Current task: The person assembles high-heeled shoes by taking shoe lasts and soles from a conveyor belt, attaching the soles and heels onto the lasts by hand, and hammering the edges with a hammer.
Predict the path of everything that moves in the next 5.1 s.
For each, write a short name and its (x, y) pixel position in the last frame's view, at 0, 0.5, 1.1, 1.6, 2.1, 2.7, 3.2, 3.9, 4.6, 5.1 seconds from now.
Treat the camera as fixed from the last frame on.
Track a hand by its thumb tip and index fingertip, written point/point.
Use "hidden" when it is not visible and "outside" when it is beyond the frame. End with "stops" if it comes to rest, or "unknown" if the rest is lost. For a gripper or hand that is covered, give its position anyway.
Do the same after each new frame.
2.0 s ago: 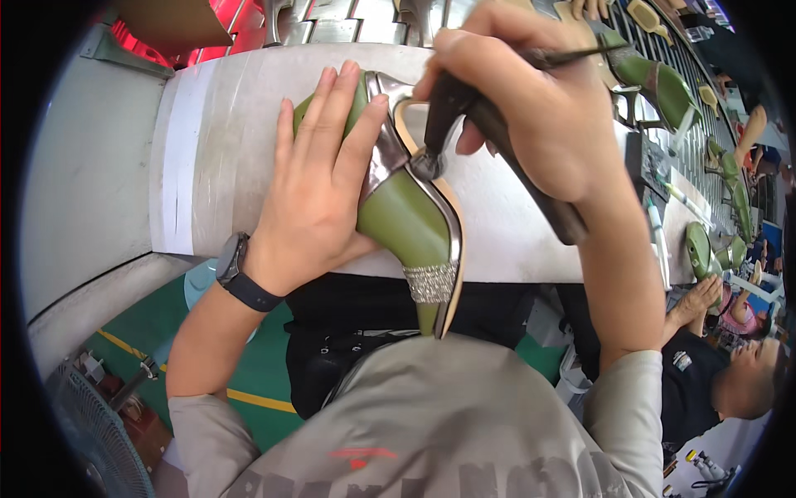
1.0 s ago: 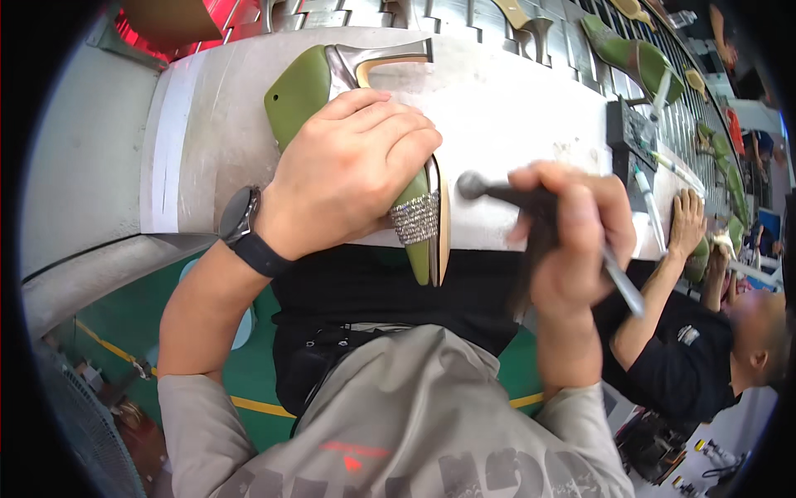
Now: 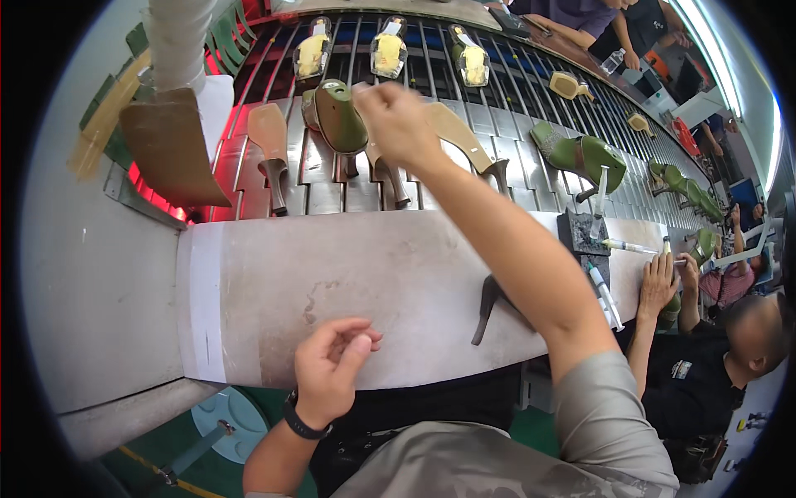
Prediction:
green shoe last with silver upper: (470, 59) (470, 59) (507, 72) (445, 88) (242, 290) (272, 337) (260, 330) (296, 307) (393, 464) (327, 417)
tan sole with silver high heel: (464, 139) (492, 105) (460, 47) (467, 64) (399, 274) (394, 260) (386, 250) (402, 373) (440, 426) (495, 340)
left hand: (374, 340)/(369, 322) (374, 354)/(362, 337) (356, 367)/(350, 349) (373, 298)/(348, 260) (250, 297)/(243, 251) (240, 323)/(263, 278) (229, 327)/(262, 281) (260, 340)/(296, 247) (397, 434)/(403, 323) (270, 340)/(288, 239)
right hand: (365, 100)/(382, 92) (497, 106)/(504, 103) (457, 65)/(482, 45) (451, 96)/(457, 91) (384, 238)/(360, 255) (414, 257)/(389, 287) (389, 292)/(390, 296) (417, 398)/(403, 381) (439, 469)/(420, 467) (515, 336)/(476, 325)

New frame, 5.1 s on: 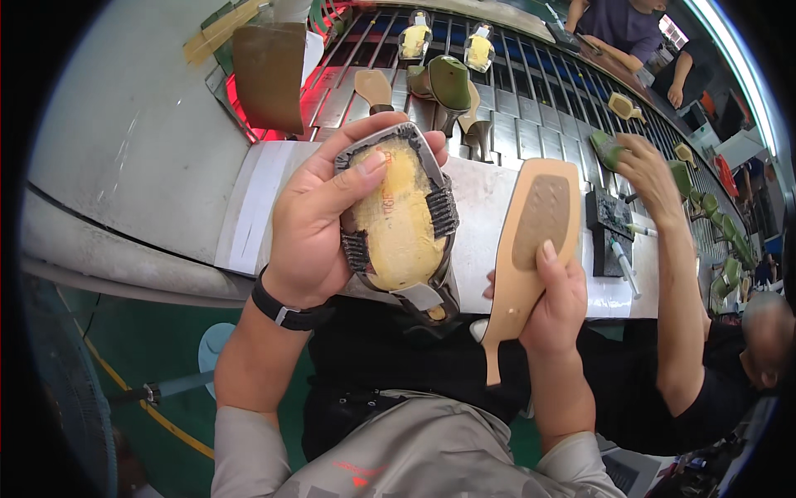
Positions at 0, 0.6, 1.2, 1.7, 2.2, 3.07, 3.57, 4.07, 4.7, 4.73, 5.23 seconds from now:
green shoe last with silver upper: (398, 227) (428, 216) (445, 225) (346, 254) (344, 259) (349, 258) (350, 259) (348, 258) (347, 254) (345, 252) (372, 187)
tan sole with silver high heel: (529, 255) (498, 225) (473, 219) (473, 219) (473, 219) (473, 219) (473, 219) (473, 219) (473, 219) (473, 219) (491, 217)
left hand: (376, 153)/(399, 111) (396, 148)/(424, 111) (427, 295)/(438, 214) (360, 280)/(373, 236) (356, 279)/(367, 243) (363, 278)/(385, 230) (364, 280)/(386, 232) (365, 276)/(378, 237) (368, 275)/(380, 227) (368, 275)/(379, 226) (363, 179)/(361, 150)
right hand: (547, 237)/(515, 233) (501, 188)/(511, 167) (476, 243)/(502, 186) (400, 266)/(386, 238) (396, 253)/(393, 245) (406, 283)/(411, 271) (398, 259)/(401, 260) (384, 261)/(384, 263) (394, 268)/(406, 278) (399, 273)/(412, 279) (478, 231)/(469, 257)

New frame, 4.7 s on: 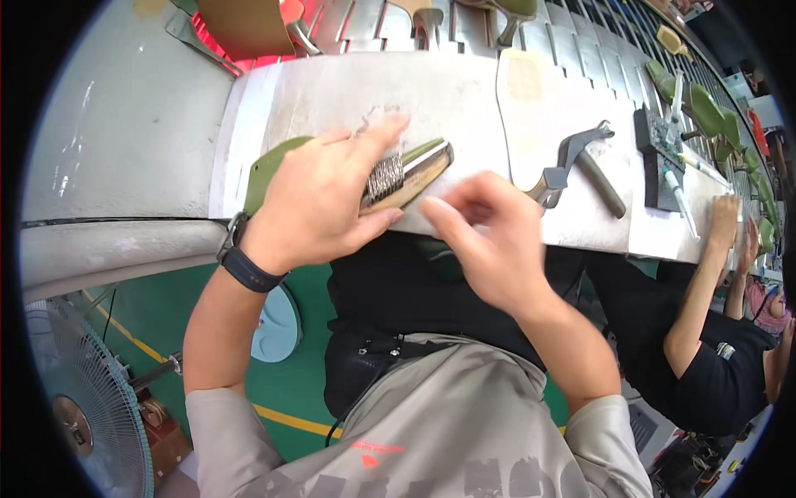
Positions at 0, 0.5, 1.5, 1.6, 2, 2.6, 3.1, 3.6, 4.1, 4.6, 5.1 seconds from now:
green shoe last with silver upper: (358, 178) (384, 82) (488, 159) (486, 159) (428, 145) (423, 171) (468, 150) (443, 127) (427, 114) (451, 113) (385, 184)
tan sole with silver high heel: (526, 124) (545, 130) (588, 282) (581, 273) (480, 265) (478, 280) (497, 261) (391, 267) (498, 84) (511, 87) (371, 153)
left hand: (391, 205)/(400, 140) (369, 70)/(365, 39) (507, 88)/(513, 1) (513, 100)/(519, 6) (498, 334)/(508, 43) (481, 283)/(508, 81) (397, 153)/(516, 38) (369, 24)/(360, 31) (500, 238)/(460, 8) (517, 186)/(492, 19) (421, 299)/(426, 133)
right hand: (431, 201)/(448, 207) (529, 146)/(518, 178) (562, 322)/(507, 292) (548, 315)/(494, 287) (490, 287)/(446, 285) (483, 294)/(444, 290) (504, 260)/(456, 255) (388, 333)/(392, 312) (517, 153)/(479, 131) (520, 137)/(484, 118) (438, 234)/(457, 215)

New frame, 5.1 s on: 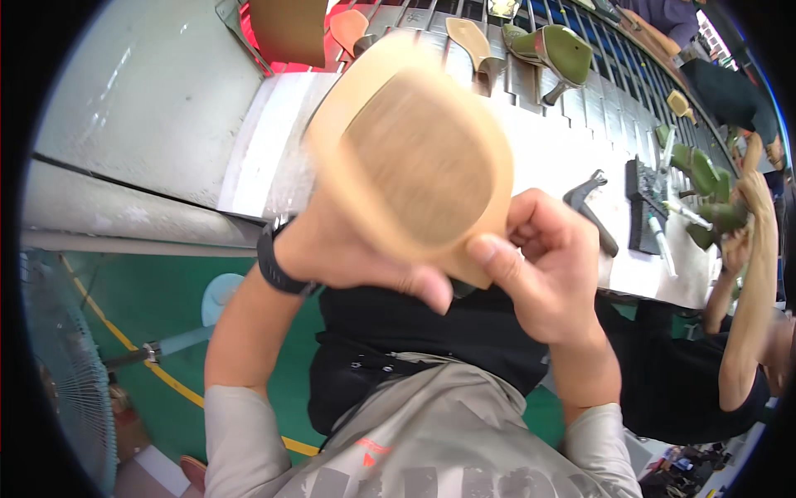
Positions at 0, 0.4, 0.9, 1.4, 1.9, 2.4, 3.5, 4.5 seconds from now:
green shoe last with silver upper: (423, 196) (378, 234) (392, 234) (428, 259) (516, 126) (439, 218) (477, 239) (459, 208)
tan sole with silver high heel: (417, 168) (371, 301) (376, 302) (421, 334) (548, 157) (468, 226) (495, 263) (499, 216)
left hand: (441, 300)/(464, 159) (406, 321)/(372, 199) (433, 297)/(396, 199) (451, 347)/(434, 232) (463, 233)/(464, 121) (419, 223)/(446, 158) (500, 157)/(511, 192) (518, 103)/(518, 125)
right hand: (465, 242)/(478, 231) (399, 311)/(439, 296) (411, 298)/(449, 283) (462, 321)/(493, 303) (536, 166)/(488, 182) (561, 233)/(528, 216) (517, 313)/(477, 289) (522, 140)/(503, 173)

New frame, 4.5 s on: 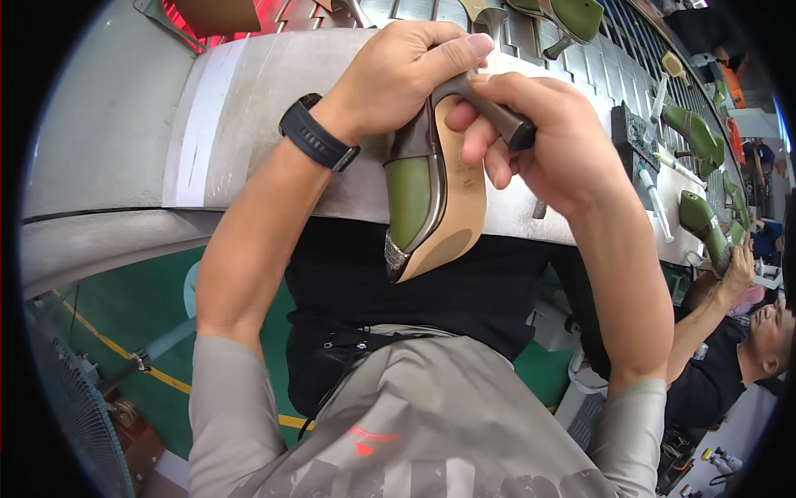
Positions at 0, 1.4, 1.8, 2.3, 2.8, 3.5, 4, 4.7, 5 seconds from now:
cobbler's hammer: (541, 205) (541, 205) (541, 205) (541, 205) (541, 205) (541, 205) (560, 190) (585, 170) (539, 184)
green shoe last with silver upper: (413, 168) (428, 187) (413, 149) (412, 135) (415, 138) (444, 121) (433, 112) (446, 110) (457, 111)
tan sole with silver high heel: (463, 174) (479, 170) (459, 135) (419, 172) (408, 178) (443, 158) (445, 147) (463, 139) (481, 134)
left hand: (479, 37)/(482, 66) (495, 46)/(492, 55) (392, 38)/(390, 26) (400, 199)/(407, 130) (414, 206)/(407, 139) (417, 192)/(442, 118) (437, 194)/(439, 106) (442, 144)/(449, 69) (447, 142)/(454, 75)
right hand: (485, 81)/(464, 121) (452, 147)/(488, 154) (460, 134)/(480, 117) (424, 182)/(426, 107) (421, 178)/(438, 117) (448, 156)/(459, 93) (453, 132)/(467, 77) (552, 163)/(565, 129) (496, 173)/(517, 131)

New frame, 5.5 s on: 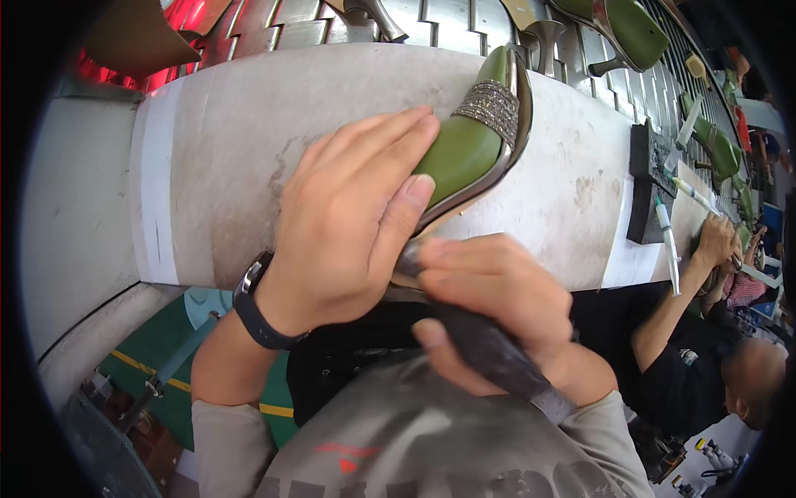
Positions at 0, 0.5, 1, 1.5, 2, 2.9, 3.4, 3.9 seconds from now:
cobbler's hammer: (479, 342) (477, 341) (587, 294) (585, 254) (600, 248) (623, 187) (627, 179) (697, 273)
green shoe last with silver upper: (442, 168) (439, 168) (478, 187) (478, 180) (469, 180) (467, 178) (450, 191) (438, 194)
tan sole with silver high heel: (454, 214) (466, 200) (491, 219) (506, 188) (508, 175) (500, 190) (499, 190) (482, 223)
left hand: (415, 181)/(429, 122) (425, 166)/(436, 116) (479, 218)/(525, 94) (465, 212)/(529, 89) (456, 219)/(516, 97) (453, 235)/(502, 100) (449, 231)/(497, 94) (463, 224)/(477, 85)
right hand: (419, 317)/(429, 279) (446, 267)/(464, 249) (541, 272)/(572, 231) (543, 257)/(551, 213) (546, 244)/(557, 195) (571, 188)/(570, 146) (582, 196)/(562, 153) (669, 298)/(695, 223)

